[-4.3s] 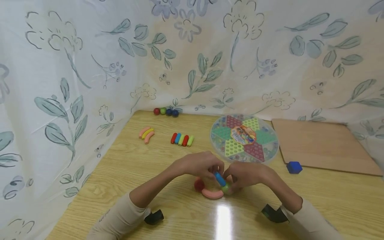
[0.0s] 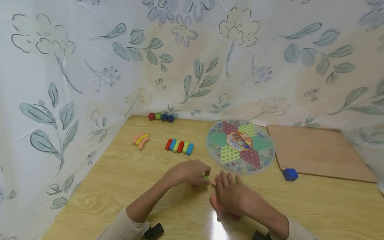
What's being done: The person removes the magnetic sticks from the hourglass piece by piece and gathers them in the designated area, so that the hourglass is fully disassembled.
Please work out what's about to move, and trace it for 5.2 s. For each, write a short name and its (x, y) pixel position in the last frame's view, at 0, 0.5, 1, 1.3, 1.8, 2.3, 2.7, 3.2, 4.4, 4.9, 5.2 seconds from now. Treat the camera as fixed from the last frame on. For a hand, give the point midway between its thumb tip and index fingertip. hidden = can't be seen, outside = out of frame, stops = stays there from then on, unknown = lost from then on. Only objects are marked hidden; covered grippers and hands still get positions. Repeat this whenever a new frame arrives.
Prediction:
green magnetic ball: (206, 179) (180, 145) (168, 130) (181, 119) (181, 119) (169, 127) stops
green magnetic ball: hidden hidden hidden hidden hidden (231, 184) (224, 183) (222, 183) stops
curved pink magnetic stick: (214, 203) (215, 203) (215, 202) (215, 202) (216, 208) (219, 211) (214, 212) (212, 212) (214, 216) stops
curved pink magnetic stick: hidden hidden hidden hidden hidden (241, 203) (236, 201) stops
curved pink magnetic stick: (214, 184) (215, 183) (214, 182) (215, 183) (213, 187) (217, 184) (214, 184) (212, 183) (180, 149) (152, 139) (150, 143)
left hand: (208, 183) (182, 147) (173, 132) (181, 121) (180, 120) (207, 154) (213, 189) (214, 185) (185, 148) (154, 141) (151, 143)
right hand: (218, 197) (218, 192) (216, 190) (215, 196) (213, 196) (233, 191) (227, 190) (222, 188) (222, 191) stops

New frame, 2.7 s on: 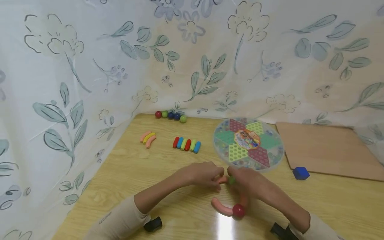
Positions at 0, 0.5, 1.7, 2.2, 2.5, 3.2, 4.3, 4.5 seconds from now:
green magnetic ball: (232, 181) (230, 180) (229, 182) (229, 182) (229, 182) (214, 185) (217, 182) (215, 180)
red magnetic ball: (239, 211) (237, 211) (239, 213) (240, 213) (241, 211) (240, 201) (242, 196) (243, 196)
curved pink magnetic stick: (221, 209) (219, 209) (222, 213) (222, 212) (224, 212) (229, 215) (235, 209) (238, 210)
curved pink magnetic stick: (244, 199) (242, 197) (241, 196) (242, 198) (242, 197) (229, 188) (225, 182) (226, 183)
curved pink magnetic stick: (221, 181) (220, 180) (187, 145) (160, 136) (157, 140) hidden (154, 141) (154, 141)
left hand: (221, 186) (221, 182) (193, 145) (161, 138) (159, 140) (165, 142) (218, 187) (218, 187)
right hand: (234, 188) (230, 185) (230, 188) (230, 189) (229, 188) (223, 180) (229, 187) (229, 188)

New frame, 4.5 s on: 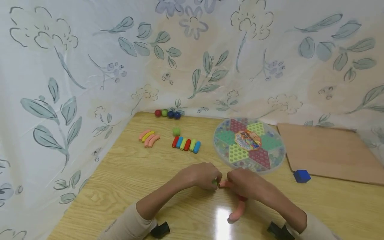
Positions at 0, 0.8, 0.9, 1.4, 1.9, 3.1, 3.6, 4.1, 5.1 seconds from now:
green magnetic ball: (215, 181) (192, 136) (188, 127) (189, 117) (187, 118) (183, 118) stops
red magnetic ball: (243, 198) (242, 198) (243, 199) (243, 198) (242, 196) (231, 181) (230, 182) (231, 182) (224, 184)
curved pink magnetic stick: (238, 213) (236, 212) (237, 213) (238, 212) (238, 211) (241, 196) (241, 198) (242, 199) (237, 196)
curved pink magnetic stick: (226, 184) (225, 184) (225, 184) (227, 185) (225, 184) (217, 186) (214, 180) (177, 143) hidden
left hand: (217, 188) (195, 137) (190, 129) (191, 119) (190, 116) (221, 187) (216, 180) (180, 145) unknown
right hand: (229, 190) (227, 190) (227, 190) (228, 190) (227, 188) (227, 185) (231, 189) (231, 189) (225, 183)

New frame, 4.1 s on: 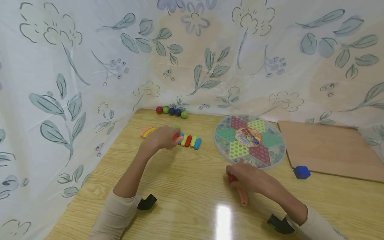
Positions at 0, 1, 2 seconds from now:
red magnetic ball: (232, 179) (225, 180) (206, 153)
curved pink magnetic stick: (242, 195) (238, 192) (192, 164)
curved pink magnetic stick: (178, 139) hidden (157, 139)
right hand: (231, 185) (225, 179) (207, 156)

